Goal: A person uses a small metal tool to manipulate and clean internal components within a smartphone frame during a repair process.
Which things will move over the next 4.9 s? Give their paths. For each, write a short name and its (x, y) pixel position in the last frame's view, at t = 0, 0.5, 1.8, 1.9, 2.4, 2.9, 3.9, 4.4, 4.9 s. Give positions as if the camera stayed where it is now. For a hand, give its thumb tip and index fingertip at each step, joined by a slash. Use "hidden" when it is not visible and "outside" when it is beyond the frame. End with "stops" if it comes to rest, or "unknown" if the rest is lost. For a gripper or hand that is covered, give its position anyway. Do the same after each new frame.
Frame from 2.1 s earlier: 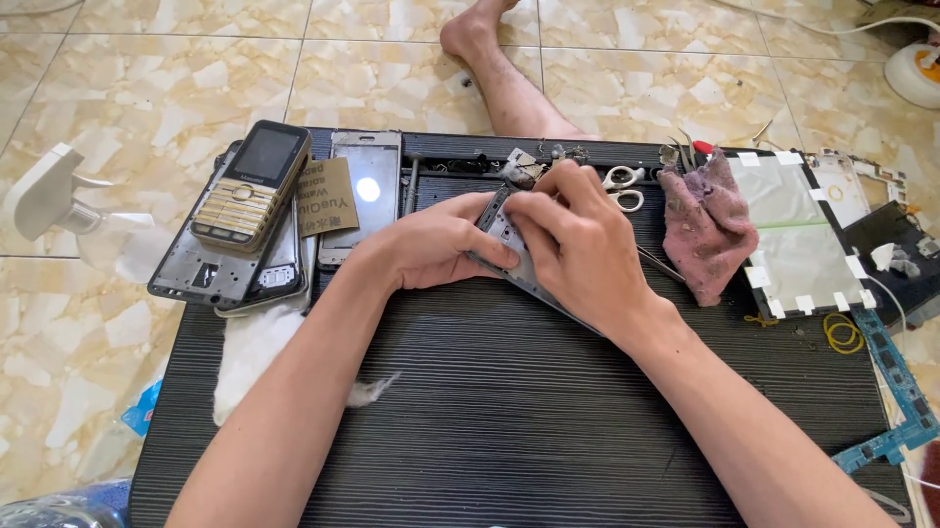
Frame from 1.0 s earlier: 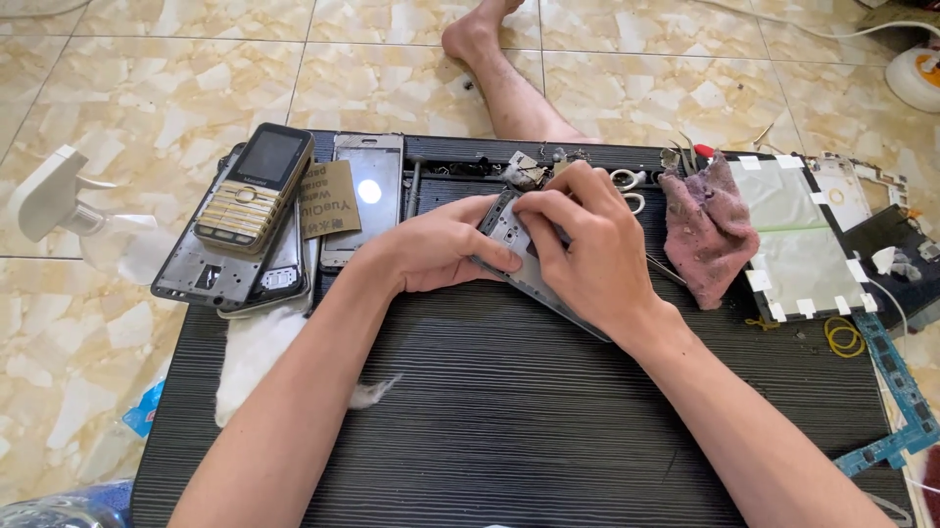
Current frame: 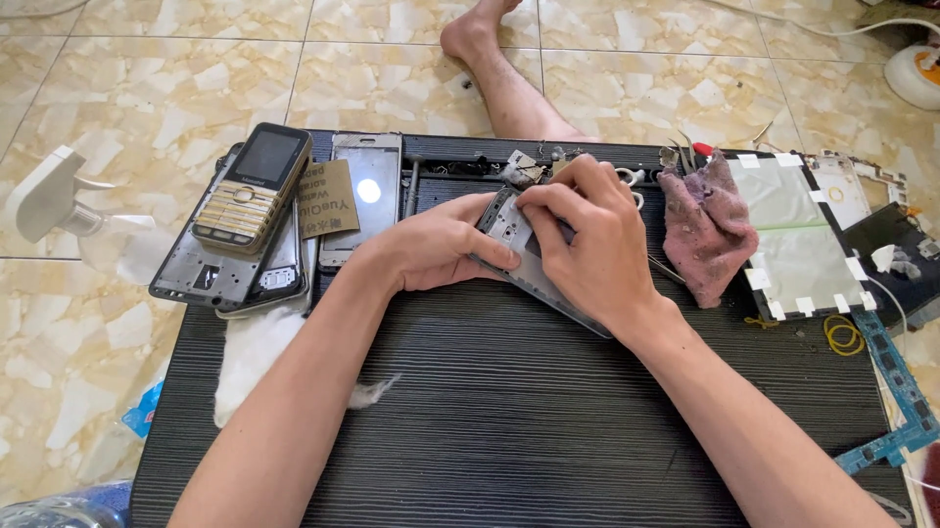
gray smartphone frame: (536, 261) (536, 261) (541, 262) (538, 264) (535, 264) (537, 263) (561, 220) (563, 227) (564, 227)
left hand: (512, 271)/(531, 218) (511, 270)/(529, 215) (511, 269)/(522, 211) (510, 269)/(525, 213) (510, 270)/(528, 215) (509, 271)/(530, 215) (531, 253)/(538, 201) (523, 262)/(525, 216) (524, 265)/(519, 220)
right hand: (529, 201)/(520, 206) (534, 196)/(520, 201) (538, 203)/(525, 203) (531, 210)/(520, 212) (527, 214)/(511, 212) (532, 209)/(518, 210) (514, 201)/(502, 197) stops

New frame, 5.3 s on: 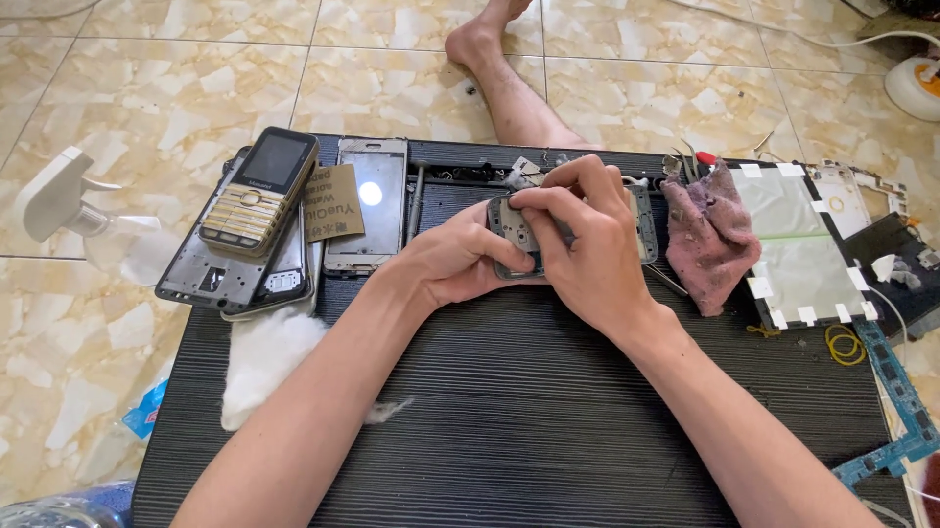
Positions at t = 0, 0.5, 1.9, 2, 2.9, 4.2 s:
right hand: (529, 200)/(512, 200) (530, 202)/(511, 201) (519, 210)/(508, 215) (529, 207)/(518, 209) (520, 214)/(508, 219) (514, 213)/(502, 217)

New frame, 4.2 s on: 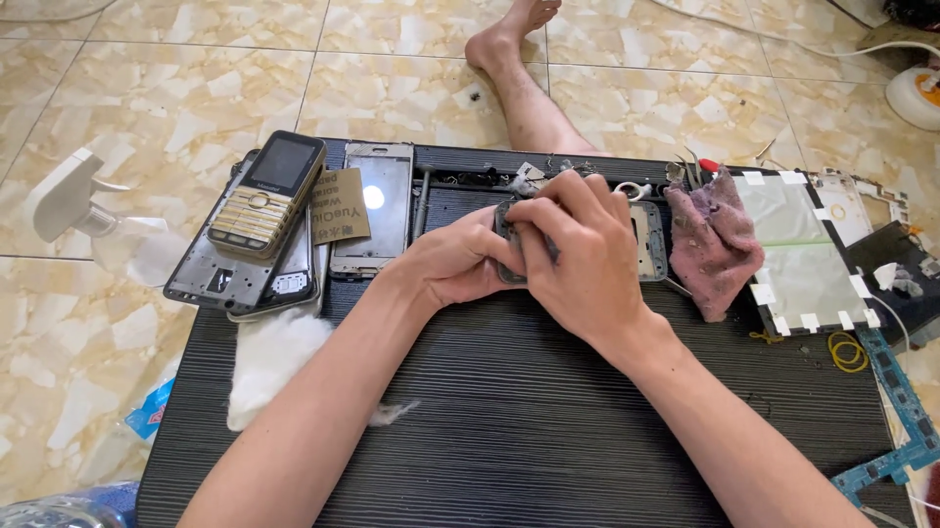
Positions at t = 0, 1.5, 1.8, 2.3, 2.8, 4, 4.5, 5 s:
gray smartphone frame: (573, 242) (543, 253) (535, 264) (534, 271) (535, 270) (548, 254) stops
left hand: (526, 270)/(531, 227) (518, 268)/(540, 224) (511, 271)/(529, 232) (514, 275)/(535, 239) (512, 271)/(529, 237) (533, 266)/(555, 226) stops
right hand: (519, 215)/(508, 219) (529, 212)/(521, 208) (525, 213)/(516, 213) (520, 217)/(511, 216) (524, 216)/(518, 215) (548, 190)/(542, 188) (525, 211)/(518, 215) (528, 212)/(521, 214)

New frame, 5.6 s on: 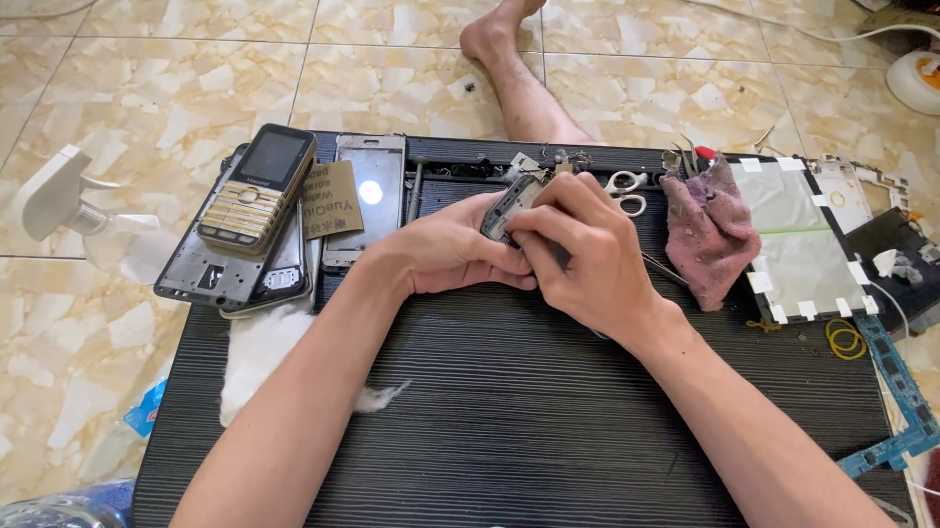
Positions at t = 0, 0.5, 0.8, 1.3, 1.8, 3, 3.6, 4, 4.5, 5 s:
right hand: (517, 219)/(507, 226) (522, 221)/(515, 228) (527, 211)/(520, 218) (517, 216)/(510, 223) (519, 211)/(510, 216) (537, 205)/(533, 212) (554, 197)/(549, 201) (528, 206)/(519, 209) (521, 212)/(515, 214) (518, 214)/(511, 216)

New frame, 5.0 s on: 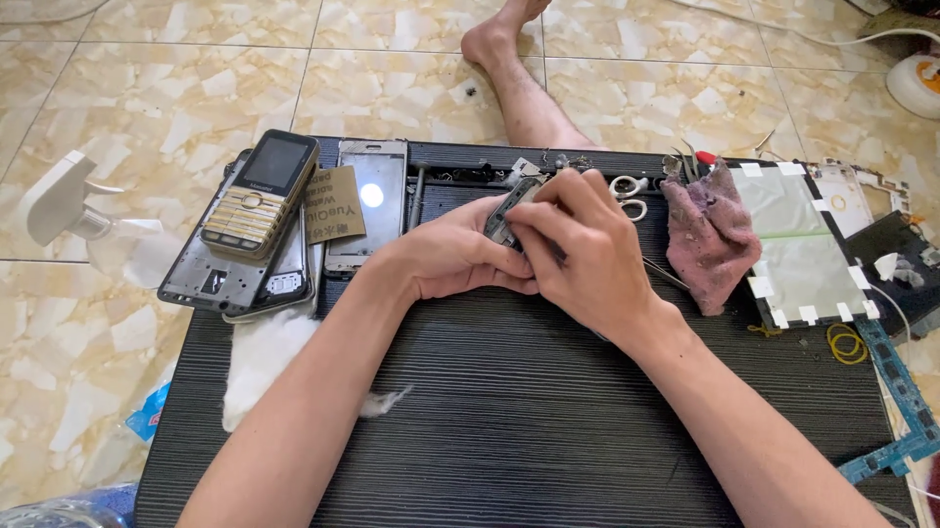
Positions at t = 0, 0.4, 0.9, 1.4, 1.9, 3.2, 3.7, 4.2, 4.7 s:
gray smartphone frame: (546, 252) (548, 253) (546, 251) (545, 251) (545, 253) (552, 242) (547, 235) (499, 226) (506, 235)
left hand: (522, 274)/(542, 223) (525, 275)/(543, 222) (526, 273)/(544, 223) (520, 276)/(541, 228) (522, 279)/(544, 227) (523, 252)/(544, 148) (527, 205)/(523, 180) (490, 188)/(474, 123) (502, 199)/(490, 136)
right hand: (517, 215)/(510, 217) (526, 204)/(519, 206) (516, 206)/(507, 208) (513, 218)/(501, 222) (510, 222)/(500, 226) (581, 158)/(573, 152) (593, 178)/(580, 171) (603, 224)/(600, 207) (603, 233)/(606, 226)

